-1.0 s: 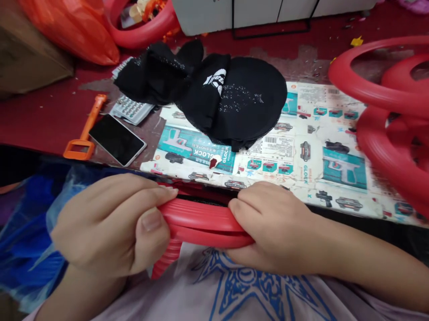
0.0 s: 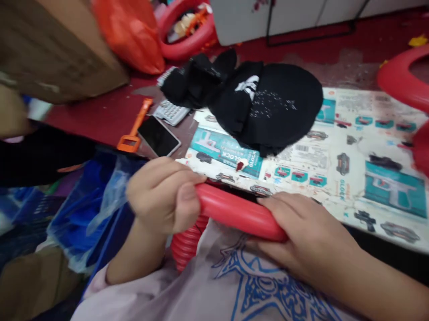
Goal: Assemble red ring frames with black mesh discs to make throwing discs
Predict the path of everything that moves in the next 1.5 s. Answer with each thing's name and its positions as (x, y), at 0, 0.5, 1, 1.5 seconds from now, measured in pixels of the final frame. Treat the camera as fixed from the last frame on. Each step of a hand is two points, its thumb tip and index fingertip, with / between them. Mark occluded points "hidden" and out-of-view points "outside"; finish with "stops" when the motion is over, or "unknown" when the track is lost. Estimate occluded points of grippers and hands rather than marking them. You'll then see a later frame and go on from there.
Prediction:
red ring disc with black mesh: (235, 211) (198, 201) (175, 211) (190, 223)
left hand: (189, 184)/(200, 181) (118, 189)/(153, 188) (98, 201)/(144, 195) (165, 248)/(177, 201)
right hand: (250, 235)/(257, 210) (231, 215)/(233, 198) (204, 231)/(212, 203) (209, 229)/(221, 216)

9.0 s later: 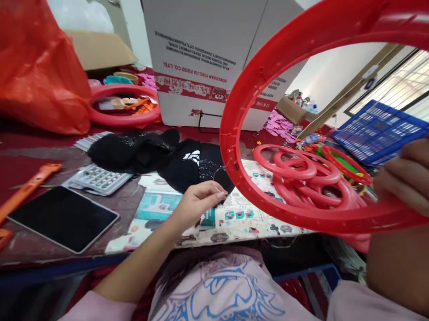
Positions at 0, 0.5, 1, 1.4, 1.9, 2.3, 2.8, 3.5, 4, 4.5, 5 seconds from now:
red ring frame half: hidden (284, 129) (178, 126) (162, 140) (185, 169) (199, 167) (188, 170) (188, 178) (187, 182) (184, 178) (187, 185)
thin elastic band: (221, 178) hidden hidden hidden hidden (244, 190) (239, 192) hidden hidden (239, 200) hidden
left hand: (226, 196)/(225, 204) (236, 172)/(234, 202) (239, 192)/(239, 194) (230, 176)/(233, 180) (244, 196)/(241, 182) (251, 199)/(246, 186) (246, 197)/(241, 191) (243, 208)/(245, 190) (243, 212)/(242, 188) (241, 205)/(243, 194) (240, 214)/(242, 193)

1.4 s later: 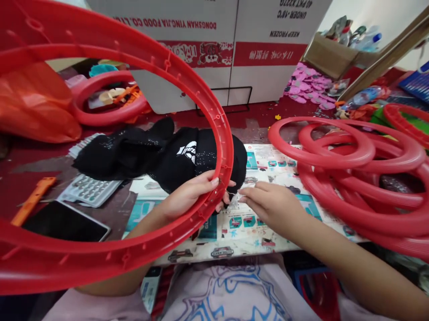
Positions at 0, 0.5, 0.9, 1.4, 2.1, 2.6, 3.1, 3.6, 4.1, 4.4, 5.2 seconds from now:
red ring frame half: (101, 147) (158, 178) (177, 173) (167, 177) (171, 186) (170, 191) (166, 187) (169, 196) (165, 186) (163, 189) (169, 193)
thin elastic band: hidden hidden (248, 195) (242, 197) hidden hidden (244, 206) hidden hidden hidden (243, 199)
left hand: (224, 181)/(232, 183) (245, 211)/(247, 181) (259, 208)/(253, 187) (251, 205)/(247, 194) (248, 219)/(253, 191) (247, 226)/(249, 187) (246, 214)/(250, 196) (245, 226)/(250, 194) (249, 231)/(249, 198) (247, 211)/(248, 191) (246, 220)/(249, 191)
right hand: (244, 197)/(241, 196) (246, 192)/(244, 198) (252, 193)/(253, 200) (245, 197)/(245, 201) (245, 201)/(254, 208) (250, 194)/(248, 199) (248, 204)/(248, 205) (251, 196)/(251, 202) (245, 201)/(250, 204) (245, 201)/(250, 205) (253, 196)/(255, 206)

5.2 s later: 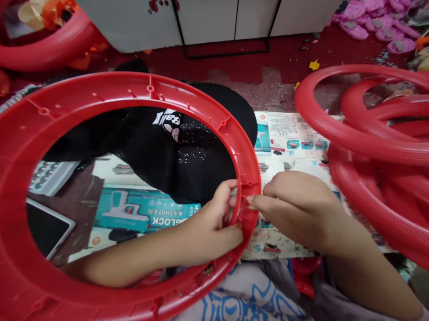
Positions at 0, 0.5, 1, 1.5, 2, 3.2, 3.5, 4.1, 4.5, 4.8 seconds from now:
red ring frame half: (122, 198) (118, 192) (120, 195) (133, 214) (120, 207) (126, 220) (124, 217) (130, 219) (132, 220) (135, 223)
left hand: (245, 230)/(254, 187) (245, 240)/(254, 188) (255, 256)/(259, 197) (255, 231)/(251, 199) (247, 244)/(255, 195) (253, 239)/(252, 194) (245, 234)/(254, 187) (246, 248)/(259, 200) (249, 251)/(259, 214) (257, 225)/(253, 199)
right hand: (259, 202)/(260, 212) (255, 198)/(249, 201) (251, 202)/(254, 203) (255, 204)/(253, 204) (253, 201)/(255, 204) (247, 209)/(257, 211) (258, 203)/(257, 206) (251, 211)/(253, 209) (253, 213)/(268, 221) (247, 212)/(256, 215)

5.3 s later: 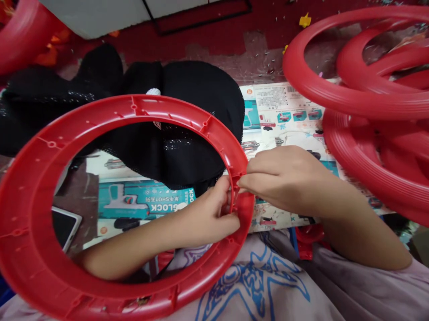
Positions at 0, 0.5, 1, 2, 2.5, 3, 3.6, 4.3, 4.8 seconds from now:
red ring frame half: (129, 207) (120, 207) (123, 208) (111, 202) (111, 203) (119, 205) (118, 209) (116, 209) (125, 206)
thin elastic band: (236, 191) hidden hidden hidden hidden hidden hidden (240, 182) (240, 190)
left hand: (237, 216)/(244, 189) (247, 222)/(253, 190) (252, 226)/(255, 182) (240, 217)/(251, 185) (246, 228)/(251, 180) (252, 211)/(257, 185) (242, 220)/(251, 189) (239, 207)/(237, 184) unknown
right hand: (249, 176)/(252, 184) (249, 179)/(246, 180) (243, 182)/(246, 185) (245, 184)/(247, 188) (245, 186)/(248, 193) (246, 186)/(252, 193) (247, 182)/(247, 181) (247, 172)/(248, 173) (244, 182)/(250, 186)

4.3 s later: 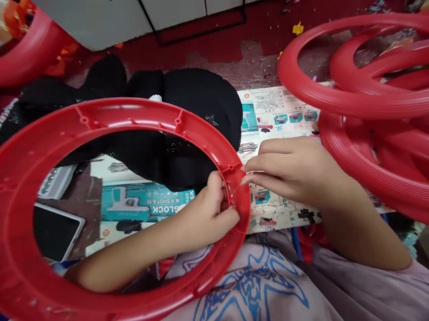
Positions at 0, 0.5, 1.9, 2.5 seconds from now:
red ring frame half: (121, 212) (129, 209) (122, 214) (123, 213)
right hand: (244, 175)/(246, 176) (243, 185)/(249, 189) (241, 187)/(237, 198) (241, 190)/(242, 195)

